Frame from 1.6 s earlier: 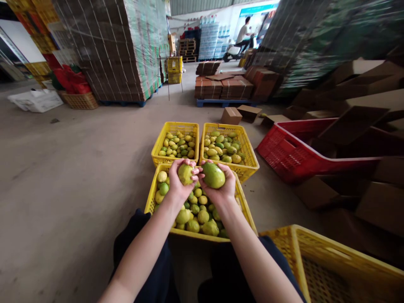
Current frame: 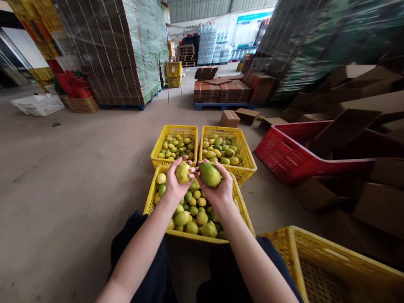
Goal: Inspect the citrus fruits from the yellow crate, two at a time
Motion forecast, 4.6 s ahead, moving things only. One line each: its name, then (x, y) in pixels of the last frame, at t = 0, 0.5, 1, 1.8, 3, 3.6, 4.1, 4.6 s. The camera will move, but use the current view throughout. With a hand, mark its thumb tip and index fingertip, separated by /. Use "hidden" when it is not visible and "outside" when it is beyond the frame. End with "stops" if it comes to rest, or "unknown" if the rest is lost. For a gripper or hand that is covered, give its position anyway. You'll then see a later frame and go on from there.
large green lemon: (210, 174) (216, 175) (216, 175) (215, 176) (215, 179) (215, 181) (209, 173) (206, 171)
right hand: (215, 163)/(209, 160) (220, 165)/(215, 163) (218, 164)/(216, 165) (216, 167)/(210, 166) (216, 166)/(210, 163) (217, 167)/(208, 164) stops

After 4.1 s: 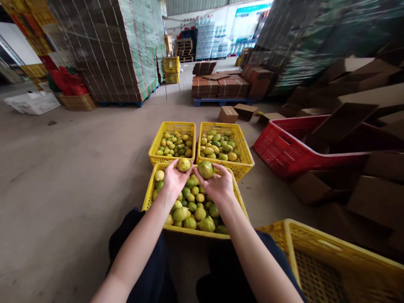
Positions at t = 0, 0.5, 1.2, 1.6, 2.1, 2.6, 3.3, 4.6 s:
large green lemon: (206, 169) (204, 167) (211, 166) (211, 168) (214, 171) (214, 172) (208, 172) (238, 172)
left hand: (179, 160)/(184, 157) (178, 155)/(182, 159) (179, 152)/(186, 157) (180, 154)/(187, 149) (180, 160)/(183, 157) (177, 160)/(179, 155) (180, 161)/(182, 156) (178, 157)/(183, 158)
right hand: (211, 164)/(206, 160) (209, 158)/(203, 162) (217, 156)/(209, 160) (216, 157)/(206, 154) (221, 164)/(211, 153) (222, 163)/(218, 155) (215, 165)/(214, 159) (245, 167)/(244, 159)

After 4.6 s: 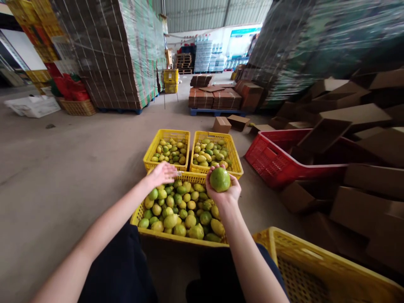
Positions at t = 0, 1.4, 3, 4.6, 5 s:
large pale yellow lemon: hidden hidden (150, 170) (180, 181) (173, 174)
left hand: (168, 164)/(173, 165) (151, 174)/(157, 174) (148, 163)/(156, 164) (170, 168)/(179, 172) (164, 165)/(175, 166)

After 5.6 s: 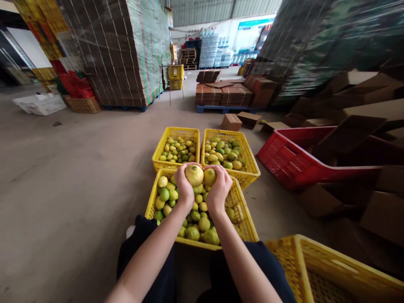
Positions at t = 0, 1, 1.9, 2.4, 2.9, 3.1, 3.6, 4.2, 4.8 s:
large pale yellow lemon: (194, 175) (194, 167) (192, 172) (190, 173) (191, 176) (193, 179) (191, 181) (216, 177) (211, 181)
small yellow lemon: (210, 177) (211, 169) (214, 172) (212, 173) (212, 166) (209, 167) (203, 170) (197, 173) (194, 174)
left hand: (183, 165)/(197, 167) (189, 159)/(192, 155) (186, 159)/(194, 161) (183, 163)/(194, 164) (189, 163)/(198, 161) (191, 167)/(198, 167) (185, 170)/(199, 168) (191, 166)/(197, 165) (190, 167)/(200, 168)
right hand: (216, 168)/(207, 171) (211, 165)/(208, 158) (215, 162)/(214, 160) (214, 161)/(207, 167) (206, 164)/(207, 156) (202, 168)/(196, 160) (184, 188)/(190, 167) (205, 180)/(215, 163) (205, 174)/(202, 173)

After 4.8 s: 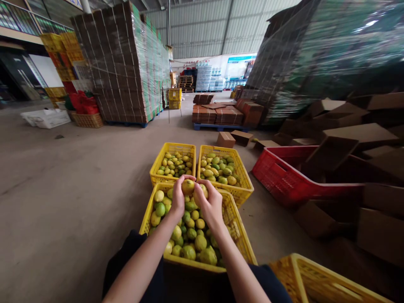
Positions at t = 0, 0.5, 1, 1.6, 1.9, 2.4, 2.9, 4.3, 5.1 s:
large pale yellow lemon: (202, 192) (197, 197) (197, 197) (196, 197) (195, 196) (194, 197) (194, 197) (200, 200) (204, 194)
small yellow lemon: (187, 186) (183, 189) (182, 191) (184, 187) (183, 187) (183, 188) (182, 188) (186, 195) (185, 189)
left hand: (184, 179)/(192, 180) (177, 179)/(185, 184) (178, 177)/(185, 185) (178, 176)/(189, 183) (176, 177)/(188, 183) (176, 177)/(187, 182) (176, 178)/(185, 181) (185, 182)/(186, 188) (185, 179)/(185, 181)
right hand: (196, 185)/(195, 185) (201, 183)/(191, 188) (205, 182)/(192, 186) (203, 182)/(191, 185) (202, 182)/(190, 185) (201, 182)/(190, 185) (200, 182)/(189, 185) (200, 185)/(197, 188) (203, 182)/(201, 183)

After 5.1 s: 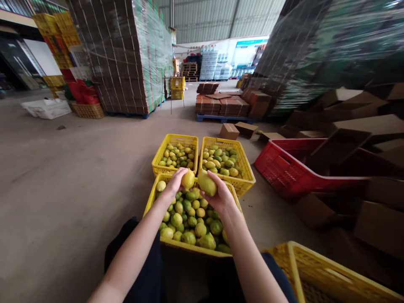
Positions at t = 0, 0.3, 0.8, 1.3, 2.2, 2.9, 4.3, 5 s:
left hand: (188, 169)/(188, 172) (180, 166)/(189, 171) (180, 164)/(187, 169) (181, 164)/(189, 167) (177, 169)/(185, 167) (182, 166)/(187, 168) (183, 170)/(189, 169) (188, 170)/(188, 171)

